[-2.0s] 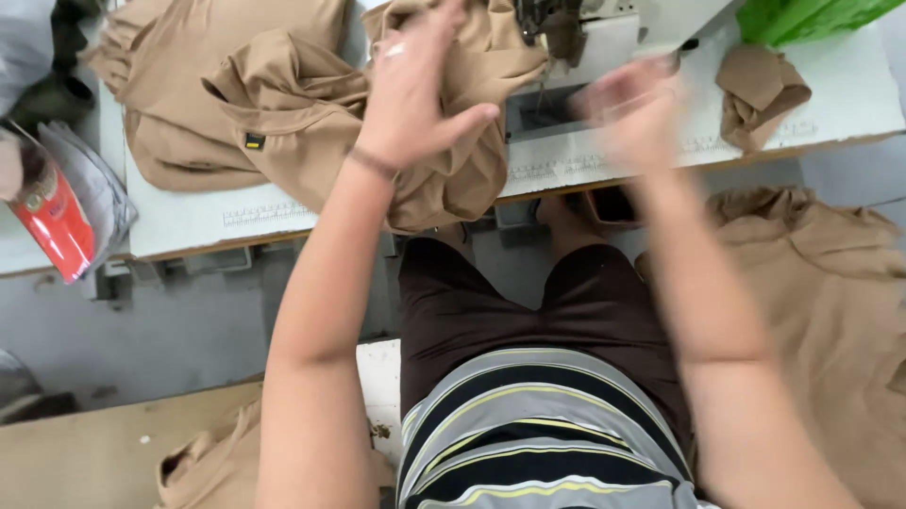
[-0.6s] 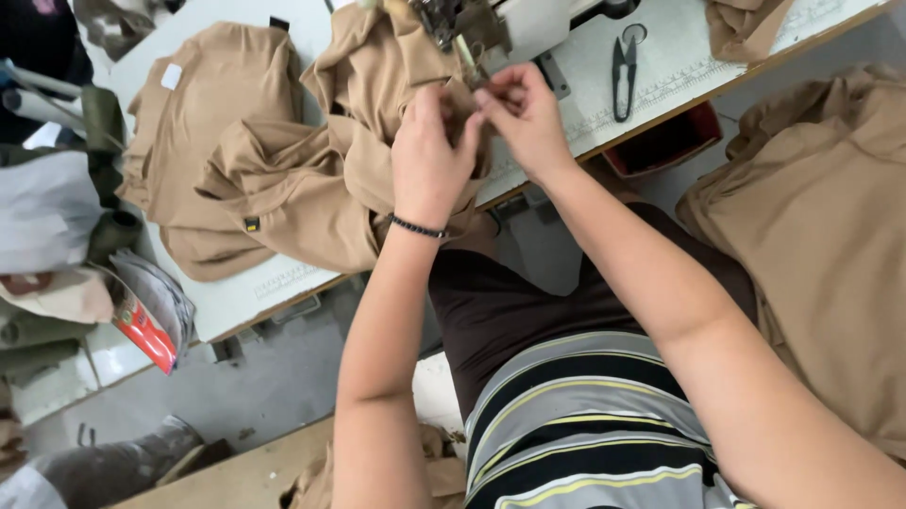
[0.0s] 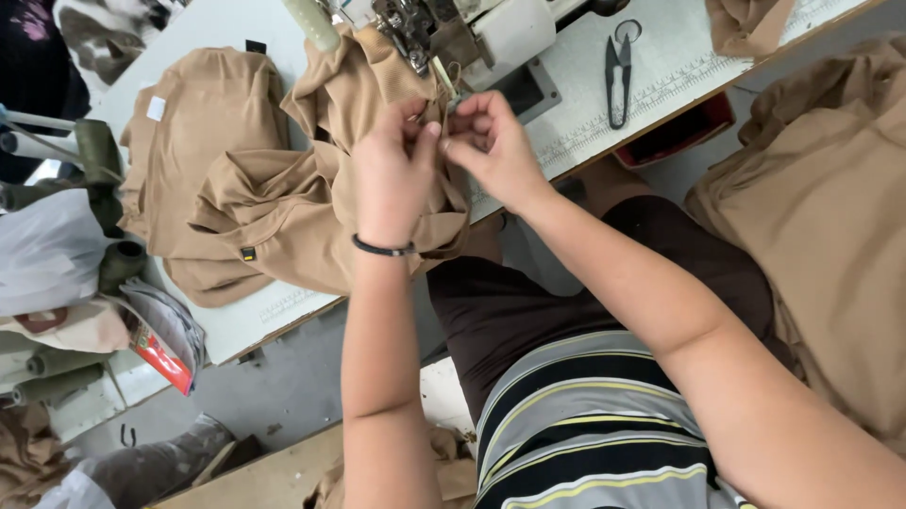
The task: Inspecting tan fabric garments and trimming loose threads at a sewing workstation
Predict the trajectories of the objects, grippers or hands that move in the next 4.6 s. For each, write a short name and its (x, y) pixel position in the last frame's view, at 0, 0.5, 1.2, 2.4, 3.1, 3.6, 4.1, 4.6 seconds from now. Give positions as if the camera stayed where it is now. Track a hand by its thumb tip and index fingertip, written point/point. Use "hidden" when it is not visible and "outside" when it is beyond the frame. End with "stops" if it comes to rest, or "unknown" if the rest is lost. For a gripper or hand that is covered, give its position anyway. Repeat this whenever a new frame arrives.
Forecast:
tan fabric garment: (337, 177) (326, 178) (392, 181) (384, 179) (348, 172) (353, 172) (356, 174) (348, 170)
left hand: (431, 128)/(424, 106) (414, 100)/(413, 109) (421, 96)/(424, 94) (418, 97)/(427, 94) (446, 131)/(438, 104) (462, 154)/(458, 137) (484, 184)/(483, 174) (436, 102)/(437, 89)
right hand: (445, 145)/(460, 115) (444, 152)/(469, 121) (444, 151)/(476, 103) (445, 145)/(474, 104) (458, 156)/(477, 117) (468, 156)/(482, 119) (464, 142)/(467, 131) (465, 149)/(485, 139)

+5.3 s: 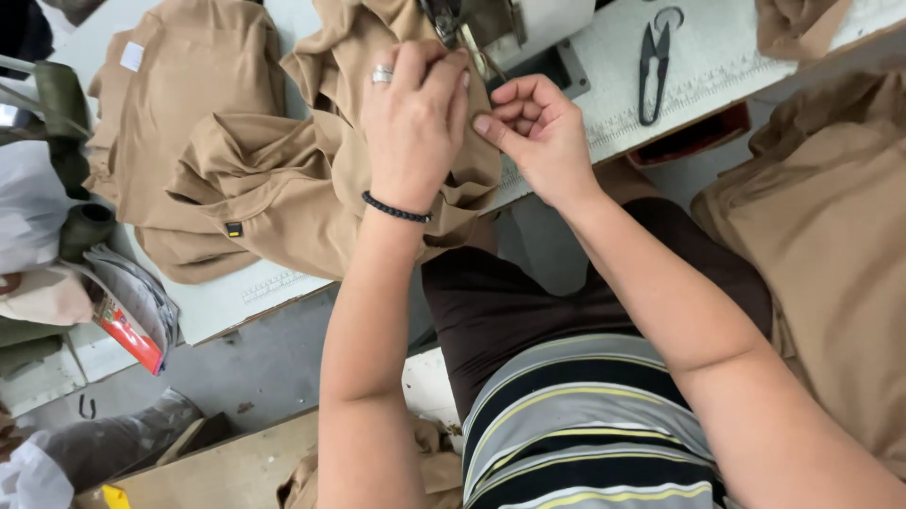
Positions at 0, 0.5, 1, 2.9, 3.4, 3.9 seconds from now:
tan fabric garment: (340, 153) (340, 146) (340, 163) (174, 259) (333, 235) (355, 262)
left hand: (460, 67)/(462, 54) (460, 68)/(463, 48) (454, 196)/(440, 182) unknown
right hand: (478, 121)/(494, 98) (481, 132)/(498, 117) (471, 103)/(507, 94) (395, 251)/(390, 221) (464, 148)/(476, 133) (475, 115)/(494, 105)

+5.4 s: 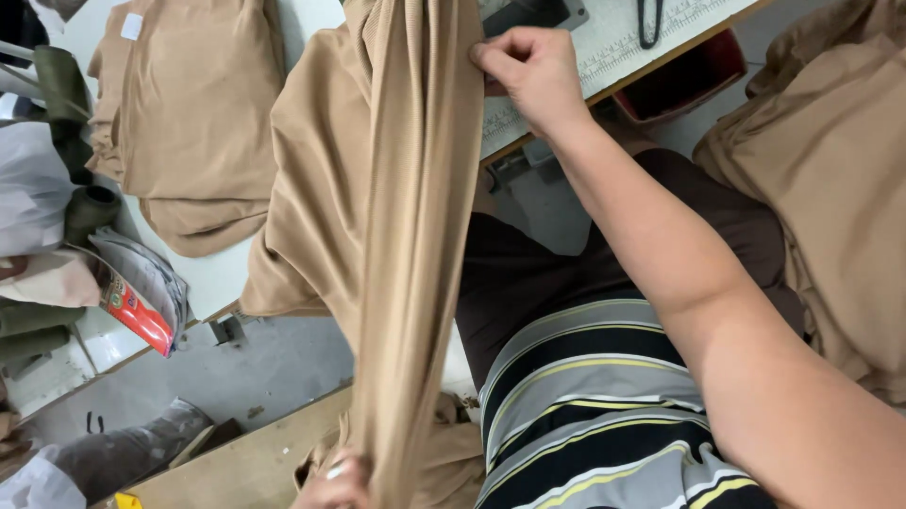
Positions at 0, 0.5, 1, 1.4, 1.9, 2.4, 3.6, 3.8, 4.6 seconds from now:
tan fabric garment: (389, 191) (424, 178) (422, 169) (431, 174) (433, 176) (467, 172) (476, 184) (478, 181) (444, 137)
left hand: outside (458, 483)/(462, 477) (474, 478)/(470, 473) (495, 478)/(501, 465) (526, 504)/(523, 494) (542, 491)/(542, 487) (578, 444)/(576, 440) (579, 436)/(579, 436) (558, 372)/(551, 369)
right hand: (474, 48)/(479, 64) (468, 27)/(494, 71) (464, 20)/(481, 52) (479, 87)/(470, 93) (462, 33)/(496, 19) (479, 47)/(488, 71) (510, 110)/(504, 108) (510, 114)/(518, 123) (483, 31)/(523, 20)

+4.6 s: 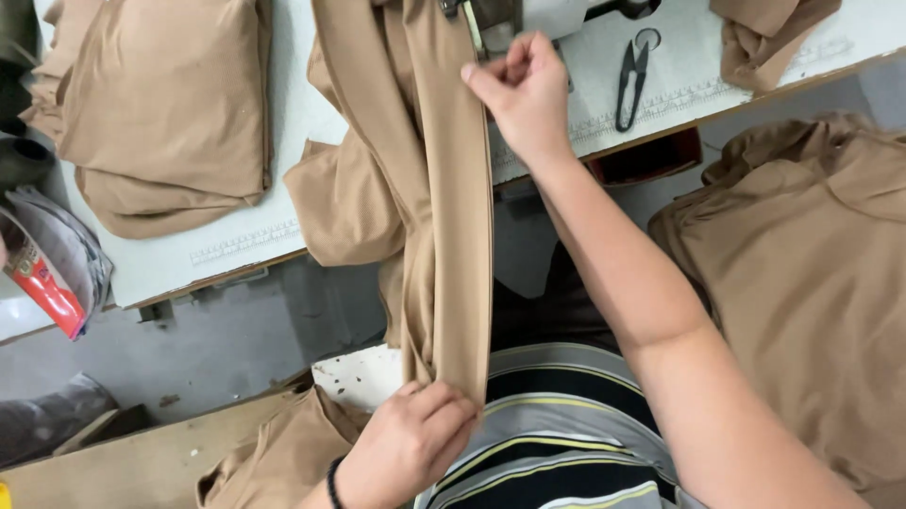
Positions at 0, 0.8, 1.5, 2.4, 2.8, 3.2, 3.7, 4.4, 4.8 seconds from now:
tan fabric garment: (411, 170) (419, 165) (423, 154) (403, 150) (415, 142) (413, 145) (412, 134) (392, 113) (395, 107)
left hand: (482, 421)/(477, 416) (479, 402)/(480, 395) (484, 358)/(482, 354) (431, 343)/(433, 342) (455, 330)/(453, 327) (481, 315)/(483, 307) (494, 300)/(479, 318) (478, 205)/(470, 221) (479, 197)/(474, 201)
right hand: (467, 73)/(507, 73) (474, 139)/(472, 150) (456, 90)/(473, 108) (460, 87)/(484, 90) (456, 73)/(499, 61) (474, 107)/(487, 102) (456, 67)/(492, 64) (460, 81)/(494, 81) (461, 95)/(507, 88)

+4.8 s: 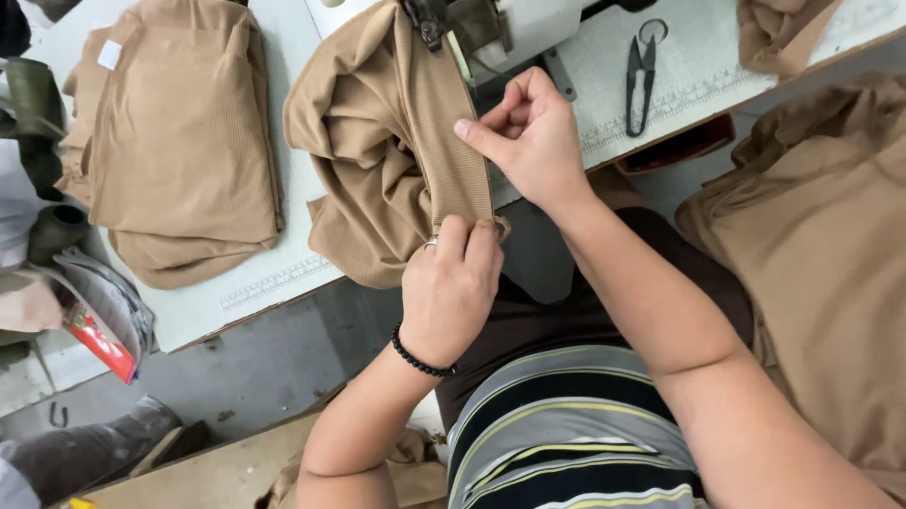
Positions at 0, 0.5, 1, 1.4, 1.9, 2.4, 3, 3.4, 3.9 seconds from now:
tan fabric garment: (394, 148) (367, 150) (322, 136) (330, 155) (333, 142) (325, 142) (317, 150) (293, 169) (266, 196)
black thread snips: (638, 85) (638, 85) (638, 85) (638, 85) (638, 85) (638, 85) (638, 85) (609, 90) (632, 46)
left hand: (487, 227)/(482, 232) (466, 147)/(454, 153) (464, 156)/(447, 149) (458, 170)/(453, 168) (454, 168)/(464, 177) (449, 148)/(458, 156) (444, 121)/(446, 104) (426, 102)/(428, 94) (357, 62)/(365, 31)
right hand: (459, 126)/(505, 113) (480, 177)/(502, 165) (433, 197)/(430, 186) (436, 115)/(460, 146) (453, 107)/(455, 122) (450, 90)/(462, 116) (445, 89)/(452, 108) (550, 94)/(569, 75) (605, 68)/(613, 40)

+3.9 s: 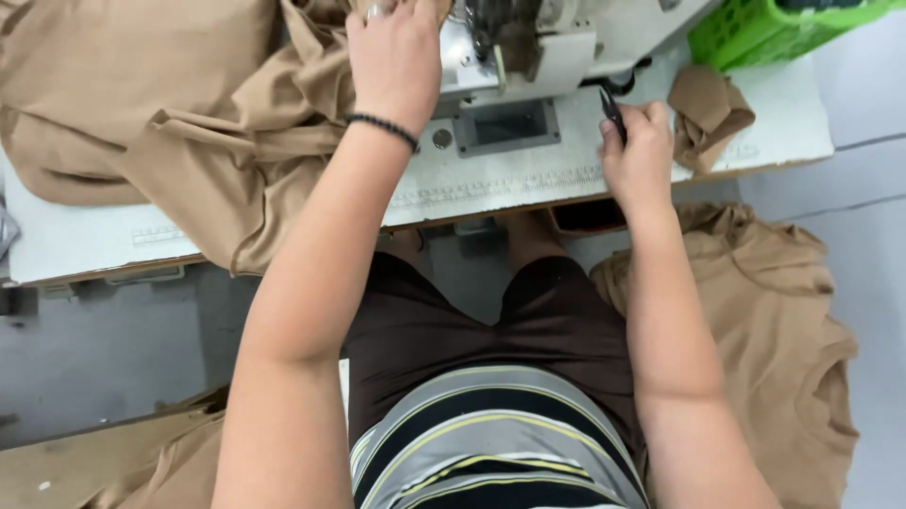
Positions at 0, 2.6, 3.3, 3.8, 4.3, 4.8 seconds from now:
tan fabric garment: (262, 127) (343, 190) (324, 180) (349, 170) (346, 129) (384, 119)
black thread snips: (613, 116) (624, 149) stops
left hand: (406, 37)/(424, 13) (405, 98)/(383, 128) (457, 265)/(428, 244) (465, 224)/(446, 217) outside (433, 28)/(420, 18)
right hand: (599, 121)/(607, 104) (476, 196)/(462, 150) (439, 234)/(473, 197) (491, 160)/(472, 143) (442, 127)/(453, 121) (482, 153)/(478, 122)

